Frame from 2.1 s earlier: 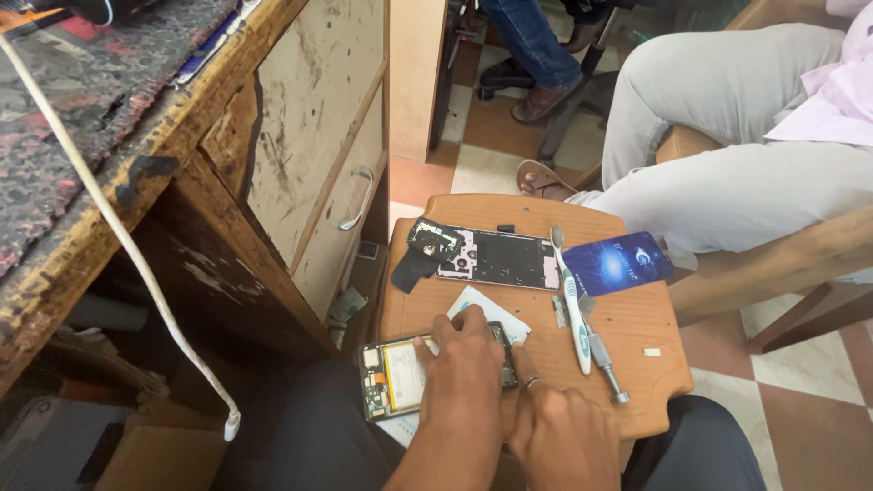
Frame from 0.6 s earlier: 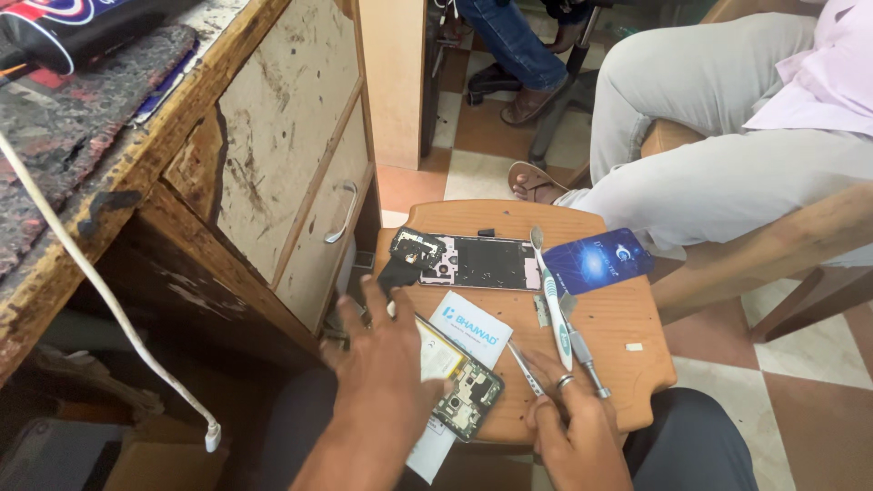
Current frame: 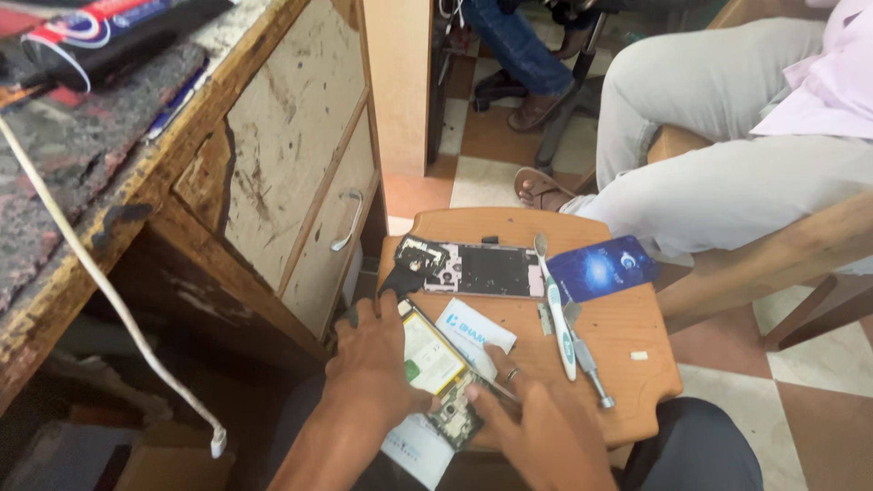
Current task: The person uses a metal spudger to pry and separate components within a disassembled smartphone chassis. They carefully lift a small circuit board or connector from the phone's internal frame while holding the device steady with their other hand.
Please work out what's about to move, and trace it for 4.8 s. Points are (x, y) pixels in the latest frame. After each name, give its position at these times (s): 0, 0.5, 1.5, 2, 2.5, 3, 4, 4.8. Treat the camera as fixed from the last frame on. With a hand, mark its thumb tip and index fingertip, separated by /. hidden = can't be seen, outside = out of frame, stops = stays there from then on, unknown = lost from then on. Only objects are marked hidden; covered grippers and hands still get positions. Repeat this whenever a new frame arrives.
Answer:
thin metal spudger: (496, 387) (531, 396) (533, 425) hidden hidden hidden hidden hidden
left hand: (435, 415)/(386, 296) (472, 409)/(441, 319) (499, 400)/(444, 319) (496, 390)/(444, 314) (502, 390)/(447, 314) (499, 389)/(442, 315) stops
right hand: (479, 386)/(498, 346) (528, 421)/(533, 371) (542, 440)/(527, 385) (534, 431)/(520, 383) (485, 396)/(485, 371) (488, 366)/(444, 330) (504, 359)/(434, 318) (505, 410)/(501, 371)

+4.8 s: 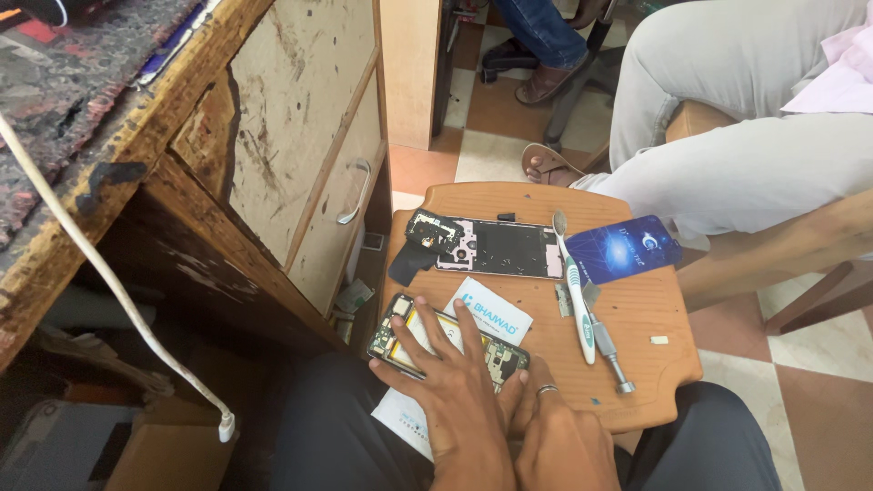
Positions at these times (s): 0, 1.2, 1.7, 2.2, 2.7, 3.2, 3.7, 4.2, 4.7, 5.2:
thin metal spudger: hidden hidden hidden hidden (549, 389) (537, 431) (550, 448) (543, 434) (536, 421) (543, 432)
left hand: (518, 374)/(458, 298) (520, 373)/(462, 299) (521, 370)/(464, 299) (522, 371)/(469, 297) (501, 400)/(466, 294) (487, 408)/(454, 293) stops
right hand: (527, 395)/(521, 354) (549, 417)/(543, 360) (551, 414)/(544, 384) (560, 389)/(545, 360) (550, 407)/(543, 367) (538, 441)/(528, 395) (545, 440)/(523, 398) (529, 421)/(517, 381) (535, 431)/(523, 393) (530, 425)/(517, 382)

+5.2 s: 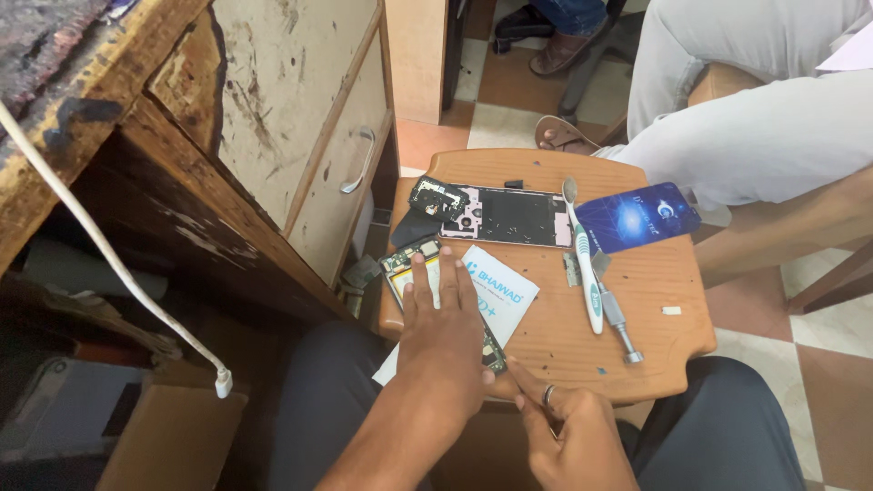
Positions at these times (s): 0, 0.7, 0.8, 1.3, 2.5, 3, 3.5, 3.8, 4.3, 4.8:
thin metal spudger: (537, 406) (519, 379) (532, 379) (540, 385) (527, 390) (524, 390) (511, 385) (513, 388) (517, 404) (504, 406)
white paper packet with blue lettering: (496, 297) (496, 297) (496, 297) (496, 297) (496, 297) (496, 297) (496, 297) (496, 297) (491, 311) (489, 318)
left hand: (484, 381)/(451, 264) (483, 384)/(451, 266) (483, 383)/(451, 265) (479, 382)/(453, 266) (476, 382)/(457, 264) (475, 383)/(457, 263) (469, 380)/(460, 263) (466, 384)/(464, 263) (446, 381)/(435, 255) (430, 386)/(451, 255)
right hand: (524, 399)/(513, 357) (522, 395)/(522, 361) (529, 390)/(528, 368) (536, 389)/(539, 373) (548, 408)/(528, 371) (549, 420)/(526, 373) (541, 429)/(521, 373) (537, 417)/(518, 386) (520, 418)/(510, 392) (509, 422)/(504, 398)

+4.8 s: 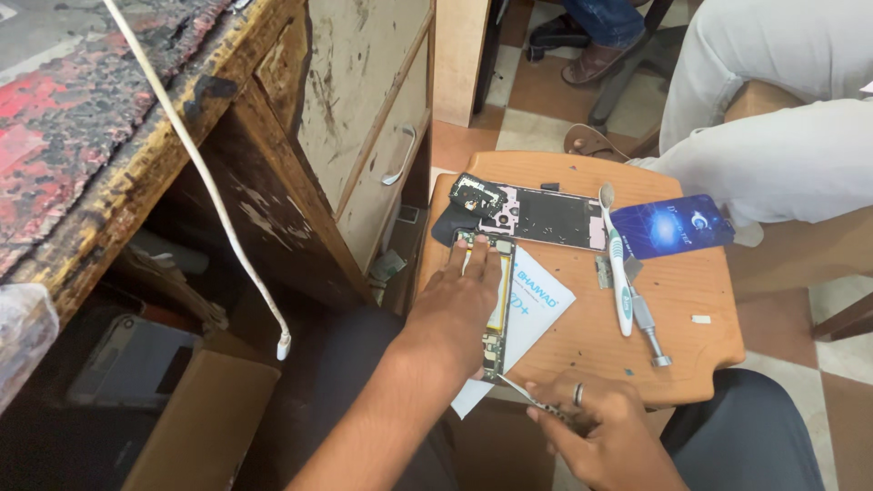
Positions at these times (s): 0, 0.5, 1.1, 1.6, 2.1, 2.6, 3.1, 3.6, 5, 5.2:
right hand: (536, 414)/(532, 391) (532, 412)/(532, 397) (535, 410)/(529, 395) (529, 410)/(524, 401) (535, 413)/(534, 397) (527, 415)/(524, 398) (525, 418)/(532, 419) (523, 419)/(528, 401) (521, 411)/(526, 387) (524, 406)/(525, 386)

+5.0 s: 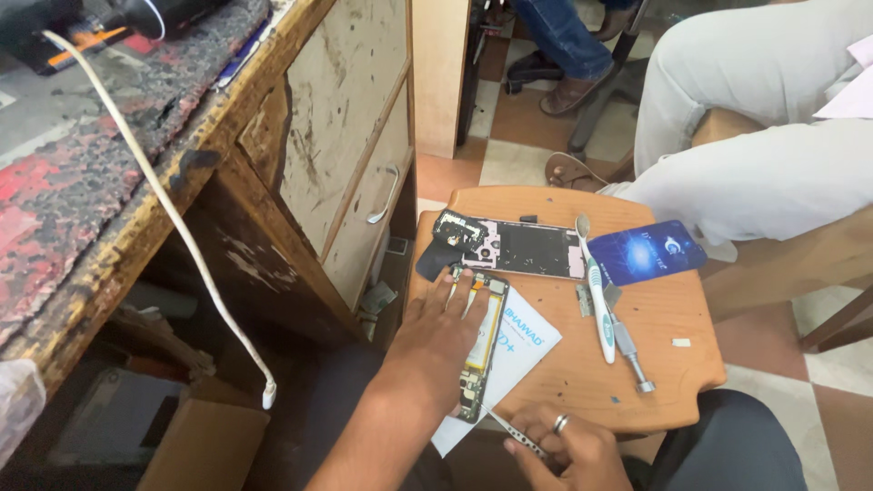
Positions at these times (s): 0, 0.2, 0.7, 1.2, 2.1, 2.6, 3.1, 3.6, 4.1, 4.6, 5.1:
thin metal spudger: (521, 438) (507, 425) (507, 429) (520, 436) (513, 434) (514, 433) (509, 421) stops

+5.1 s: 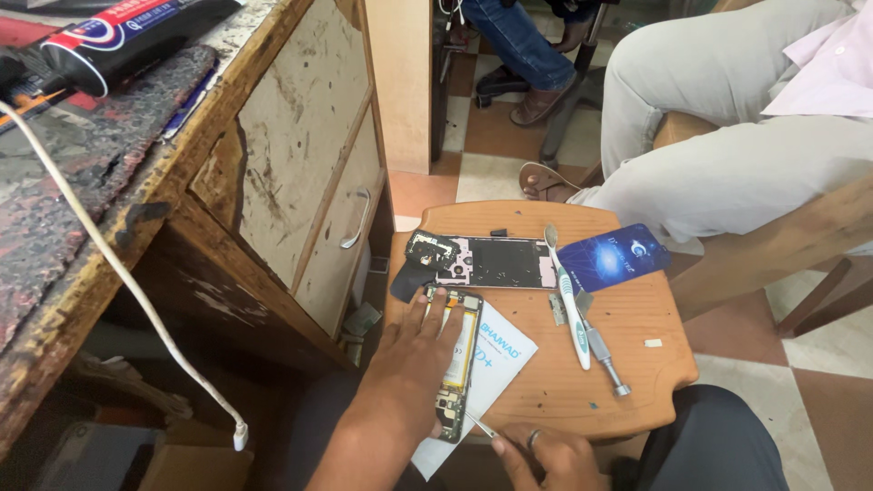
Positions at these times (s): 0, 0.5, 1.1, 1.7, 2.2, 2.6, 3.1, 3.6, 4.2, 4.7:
thin metal spudger: (491, 432) (505, 441) (507, 442) (498, 434) (505, 442) (489, 433) (483, 441) (483, 446) (481, 436) (489, 439)
left hand: (429, 428)/(456, 304) (428, 428)/(457, 305) (427, 431)/(456, 305) (426, 427)/(456, 304) (424, 427)/(459, 307) (414, 418)/(461, 307) (406, 395)/(467, 312) (405, 384)/(468, 314) stops
right hand: (499, 442)/(505, 427) (494, 445)/(504, 426) (508, 450)/(509, 433) (506, 443)/(518, 445) (508, 453)/(511, 430) (500, 451)/(502, 440) (490, 456)/(502, 457) (495, 459)/(514, 464) (494, 449)/(504, 448) (491, 448)/(500, 444)

